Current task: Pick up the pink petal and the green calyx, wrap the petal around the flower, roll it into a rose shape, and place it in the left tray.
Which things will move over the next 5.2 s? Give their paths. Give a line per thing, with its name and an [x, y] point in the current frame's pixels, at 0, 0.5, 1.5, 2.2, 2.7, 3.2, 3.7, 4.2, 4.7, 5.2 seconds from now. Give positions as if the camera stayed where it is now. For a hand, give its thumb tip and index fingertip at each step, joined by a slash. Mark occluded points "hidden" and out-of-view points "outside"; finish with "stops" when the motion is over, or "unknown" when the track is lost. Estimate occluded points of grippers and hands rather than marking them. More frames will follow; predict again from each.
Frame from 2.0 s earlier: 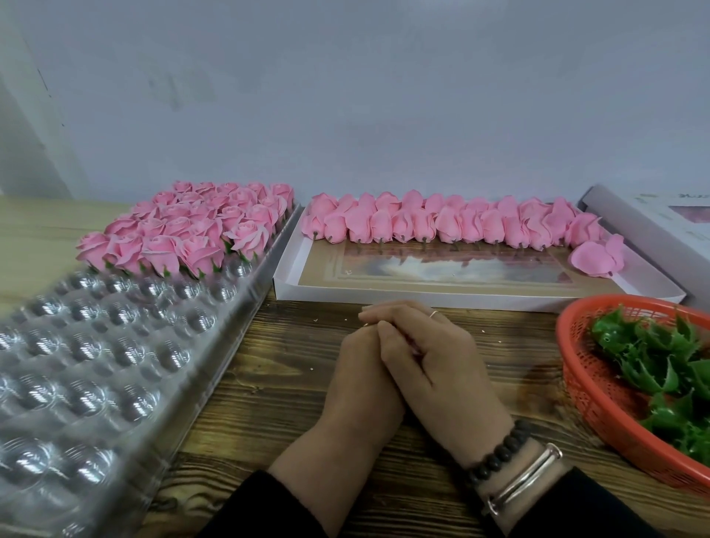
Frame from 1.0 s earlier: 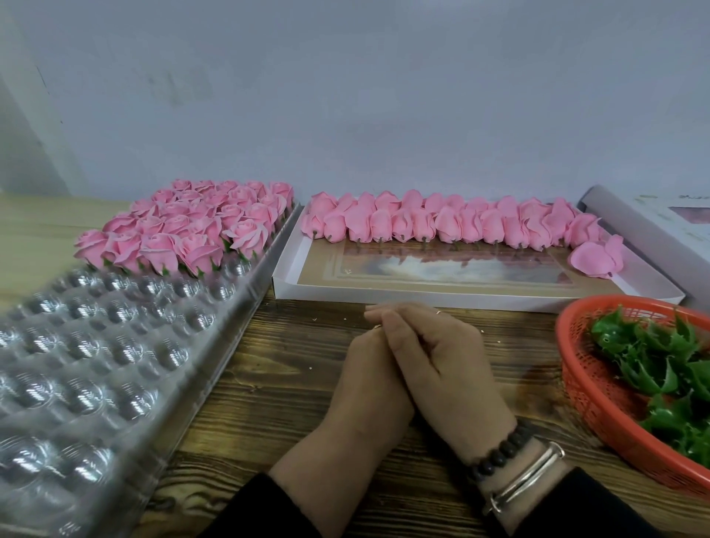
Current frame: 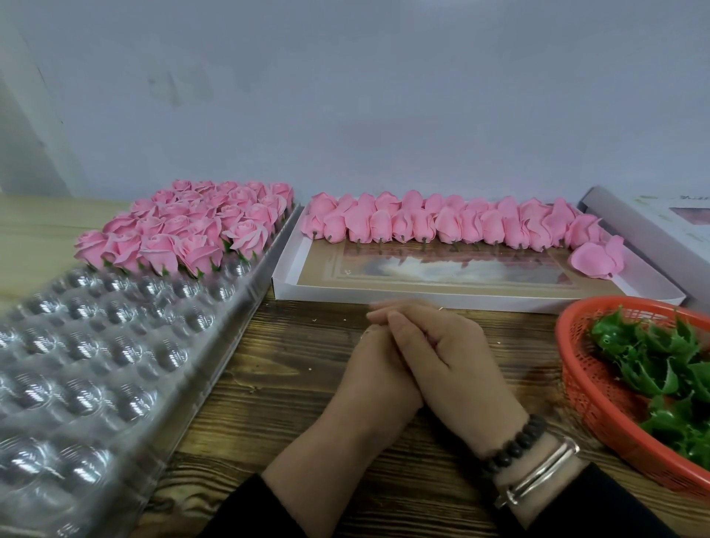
pink foam rose: [409, 339] [408, 337] [407, 341] [403, 343] [401, 345] [417, 351] [420, 338] [421, 354] [425, 342] [419, 351]
left hand: [442, 353]/[456, 350] [445, 353]/[451, 353] [442, 349]/[451, 357] [437, 383]/[443, 388] [429, 338]/[449, 350] [440, 373]/[442, 391] [428, 344]/[447, 338] [446, 389]/[450, 409] [430, 339]/[449, 358] [431, 376]/[443, 379]
right hand: [389, 314]/[359, 317] [363, 356]/[361, 303] [363, 376]/[367, 293] [378, 328]/[351, 338] [400, 315]/[371, 301] [374, 344]/[344, 334] [384, 327]/[365, 294] [378, 339]/[346, 342] [389, 315]/[363, 316] [373, 343]/[346, 340]

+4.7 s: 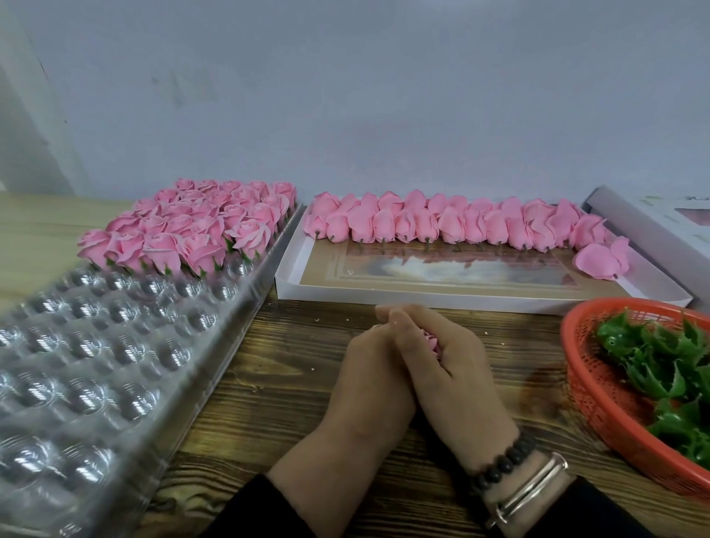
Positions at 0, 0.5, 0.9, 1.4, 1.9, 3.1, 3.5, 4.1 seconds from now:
pink foam rose: [429, 343] [421, 353] [424, 342] [433, 348] [428, 351] [393, 341] [402, 343] [414, 335]
left hand: [434, 340]/[453, 359] [434, 377]/[446, 380] [431, 341]/[442, 343] [448, 366]/[461, 354] [452, 367]/[462, 359] [408, 352]/[413, 332] [421, 364]/[416, 324] [413, 346]/[417, 307]
right hand: [393, 316]/[367, 317] [376, 344]/[350, 341] [392, 331]/[367, 295] [387, 332]/[356, 333] [379, 341]/[361, 313] [371, 352]/[368, 335] [385, 357]/[380, 337] [389, 346]/[390, 332]

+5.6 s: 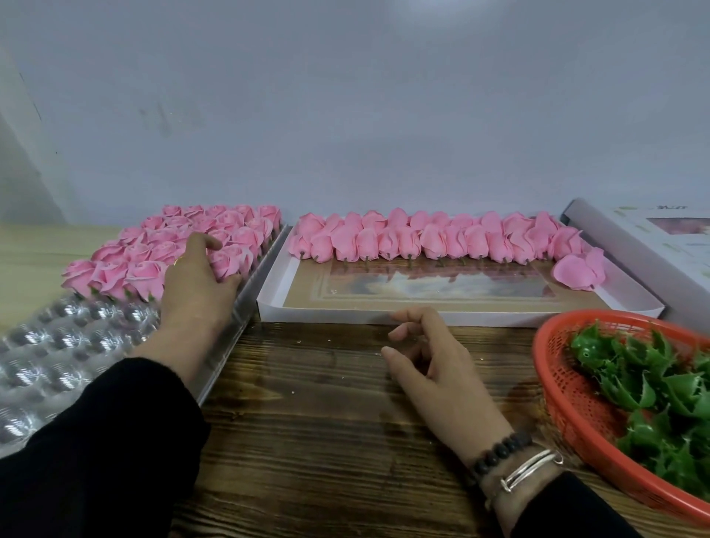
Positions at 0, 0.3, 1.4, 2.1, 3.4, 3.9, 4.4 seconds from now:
pink foam rose: [222, 266] [224, 276] [215, 282] stops
pink rosebud with loose petal: [580, 271] [580, 271] [580, 271] [580, 271] [510, 237] [368, 313] [358, 327]
left hand: [236, 270]/[221, 246] [235, 285]/[224, 269] [348, 320]/[340, 337] [394, 349]/[379, 390] [402, 349]/[378, 385] [334, 312]/[385, 346] [401, 334]/[398, 315]
right hand: [377, 349]/[383, 325] [374, 354]/[377, 321] [374, 359]/[376, 332] [470, 203]/[467, 205] [512, 217]/[518, 232] [366, 322]/[355, 304] [364, 342]/[348, 320]

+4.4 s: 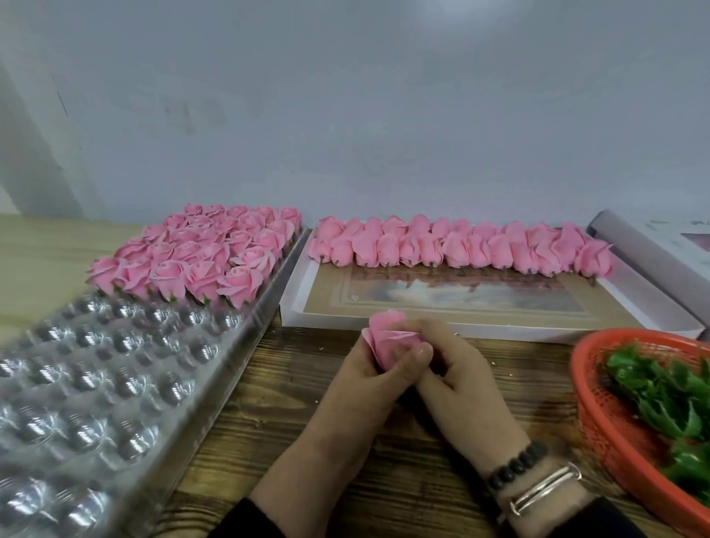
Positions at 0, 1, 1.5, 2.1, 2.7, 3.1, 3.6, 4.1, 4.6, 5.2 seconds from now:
pink rosebud with loose petal: [390, 338] [391, 351] [385, 355] [352, 339] [360, 354] [356, 354] [363, 360] [379, 364] [405, 342] [360, 348]
left hand: [436, 348]/[427, 327] [399, 332]/[410, 332] [402, 318]/[405, 331] [379, 329]/[400, 322] [381, 330]/[373, 305] [377, 327]/[368, 303] [359, 304]/[366, 298] [355, 314]/[352, 264] [429, 355]/[410, 321] [419, 349]/[415, 352]
right hand: [393, 353]/[379, 330] [384, 359]/[381, 333] [394, 335]/[392, 309] [366, 378]/[383, 347] [356, 379]/[357, 358] [352, 380]/[361, 373] [359, 382]/[358, 336] [361, 381]/[353, 355] [408, 335]/[415, 338] [401, 328]/[395, 314]

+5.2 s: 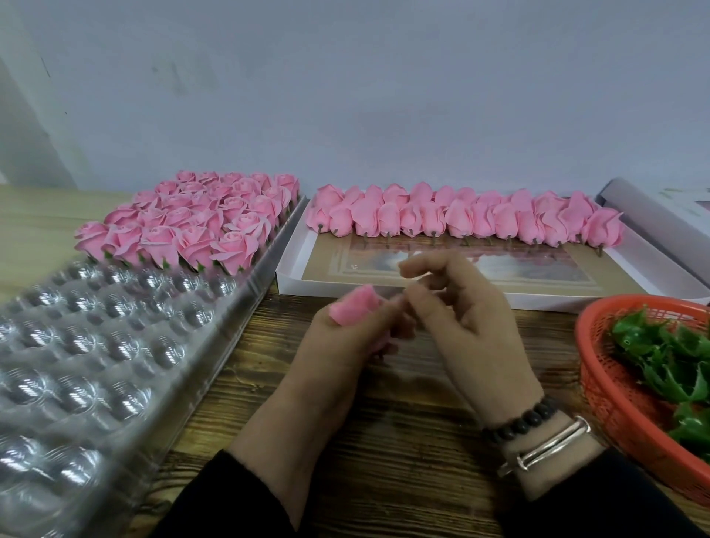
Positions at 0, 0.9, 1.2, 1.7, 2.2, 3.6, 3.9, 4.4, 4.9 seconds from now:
pink rosebud with loose petal: [358, 314] [353, 321] [342, 315] [349, 311] [350, 310] [380, 319] [380, 322] [363, 315] [354, 306]
green plastic calyx: hidden hidden hidden hidden hidden [423, 336] [418, 325] [407, 323] [404, 307]
left hand: [419, 312]/[416, 317] [370, 276]/[393, 299] [361, 277]/[371, 308] [373, 276]/[371, 320] [378, 280]/[373, 326] [430, 322]/[401, 344] [417, 317]/[399, 346] [398, 301]/[380, 338] [391, 289]/[386, 331]
right hand: [402, 292]/[395, 275] [357, 328]/[354, 334] [393, 307]/[391, 303] [600, 307]/[640, 310] [631, 319]/[633, 320] [433, 316]/[436, 320] [427, 315]/[426, 313] [417, 307]/[413, 314] [390, 337]/[393, 281]

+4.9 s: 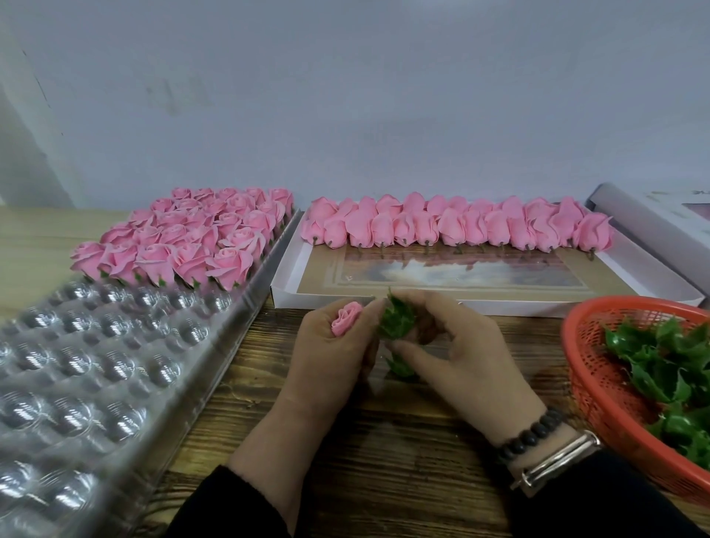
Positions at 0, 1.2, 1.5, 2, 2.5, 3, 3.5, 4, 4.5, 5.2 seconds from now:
pink rosebud with loose petal: [347, 319] [340, 318] [350, 323] [353, 325] [343, 322] [346, 322] [350, 321] [347, 325] [383, 297] [334, 305]
green plastic calyx: [396, 318] [376, 343] [384, 343] [386, 341] [376, 335] [376, 336] [376, 331] [373, 334] [398, 330] [360, 333]
left hand: [383, 301]/[379, 343] [340, 275]/[361, 315] [348, 283]/[370, 322] [354, 286]/[376, 326] [332, 278]/[362, 317] [338, 279]/[368, 320] [358, 278]/[388, 278] [348, 284]/[385, 283] [418, 307]/[426, 293] [364, 278]/[374, 303]
right hand: [384, 349]/[384, 294] [349, 354]/[345, 304] [348, 352]/[342, 311] [354, 353]/[346, 311] [357, 356]/[347, 309] [357, 356]/[345, 308] [364, 353]/[347, 286] [358, 355]/[350, 311] [370, 334]/[392, 312] [345, 358]/[368, 299]

